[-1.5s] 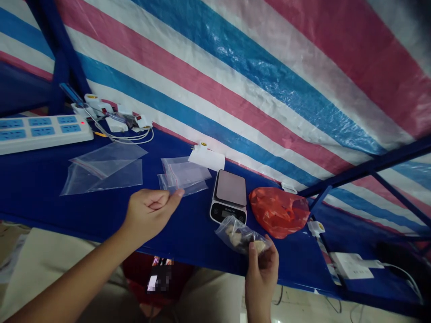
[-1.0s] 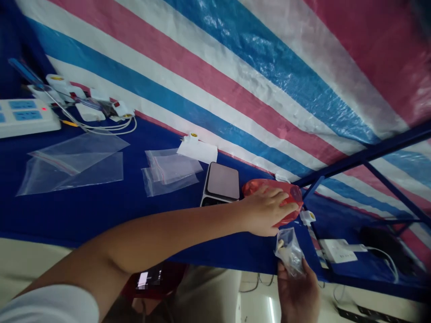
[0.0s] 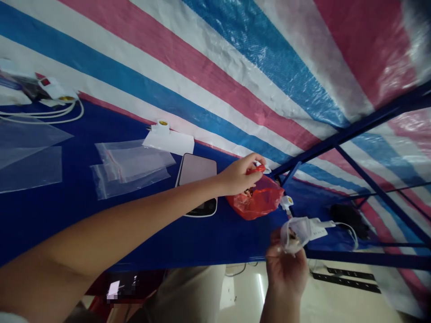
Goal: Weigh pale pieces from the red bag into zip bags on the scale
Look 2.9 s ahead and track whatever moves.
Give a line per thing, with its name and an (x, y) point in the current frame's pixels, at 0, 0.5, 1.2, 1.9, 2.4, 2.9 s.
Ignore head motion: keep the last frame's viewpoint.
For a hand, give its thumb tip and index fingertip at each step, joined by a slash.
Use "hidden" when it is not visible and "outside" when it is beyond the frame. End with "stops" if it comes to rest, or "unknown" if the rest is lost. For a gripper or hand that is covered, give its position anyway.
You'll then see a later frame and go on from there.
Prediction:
clear zip bag: (296, 235) (265, 178) (268, 174) (283, 176) (319, 208) (282, 179)
red plastic bag: (256, 197) (247, 197) (244, 197) (243, 198) (236, 202) (236, 202)
left hand: (263, 175)/(267, 168) (258, 165)/(265, 162) (261, 163)/(263, 163) (257, 165)/(259, 164) (304, 198)/(288, 183) (273, 146)/(252, 160)
right hand: (294, 236)/(292, 226) (263, 177)/(268, 171) (276, 164)/(279, 165) (298, 166)/(297, 167) (362, 212)/(352, 213) (319, 181)/(306, 186)

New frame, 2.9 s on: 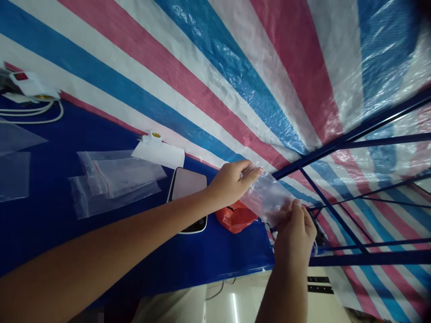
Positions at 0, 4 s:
clear zip bag: (268, 197) outside
left hand: (264, 171)/(246, 181) outside
right hand: (293, 199)/(284, 202) (180, 308)/(175, 316)

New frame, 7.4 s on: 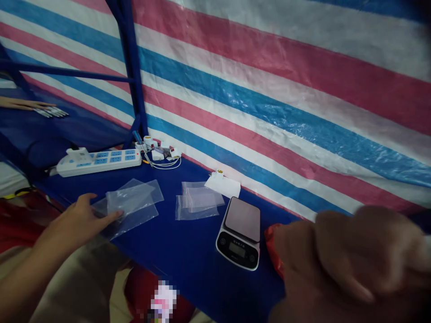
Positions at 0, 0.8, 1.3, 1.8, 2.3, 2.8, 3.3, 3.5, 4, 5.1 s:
bunch of larger clear zip bags: (129, 207) (95, 216) (121, 205) (122, 215) (121, 221) (123, 219) (120, 218) (118, 218) (120, 217) (143, 218)
left hand: (123, 207)/(95, 196) (108, 224)/(115, 220) (127, 204)/(132, 196) (130, 214)/(131, 189) (131, 211)/(136, 204) (133, 202)/(133, 196) (129, 200)/(125, 202) (129, 200)/(123, 196) (132, 213)/(127, 197) (140, 215)/(135, 198)
right hand: (339, 263)/(340, 280) (148, 224)/(176, 189) (162, 209)/(165, 205) (156, 221)/(165, 201) (159, 215)/(163, 213) (164, 208)/(169, 210) (167, 207)/(170, 211) (165, 208)/(169, 211) (167, 209)/(170, 210) (170, 214)/(175, 209)

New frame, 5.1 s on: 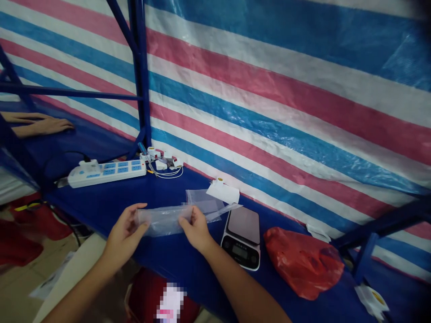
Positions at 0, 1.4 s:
bunch of larger clear zip bags: (167, 220) (214, 206)
left hand: (153, 221)/(145, 206) (209, 221)/(194, 213)
right hand: (179, 220)/(182, 215) (221, 194)/(226, 198)

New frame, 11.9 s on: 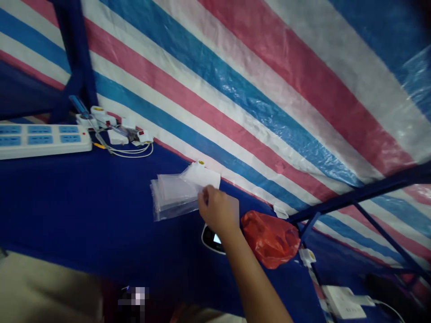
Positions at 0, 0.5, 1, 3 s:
stack of small clear zip bags: (175, 196) (169, 197) (174, 197) (117, 240)
right hand: (199, 194)/(199, 196) (180, 167)/(189, 170) (163, 179)/(172, 186) (153, 222)/(171, 195)

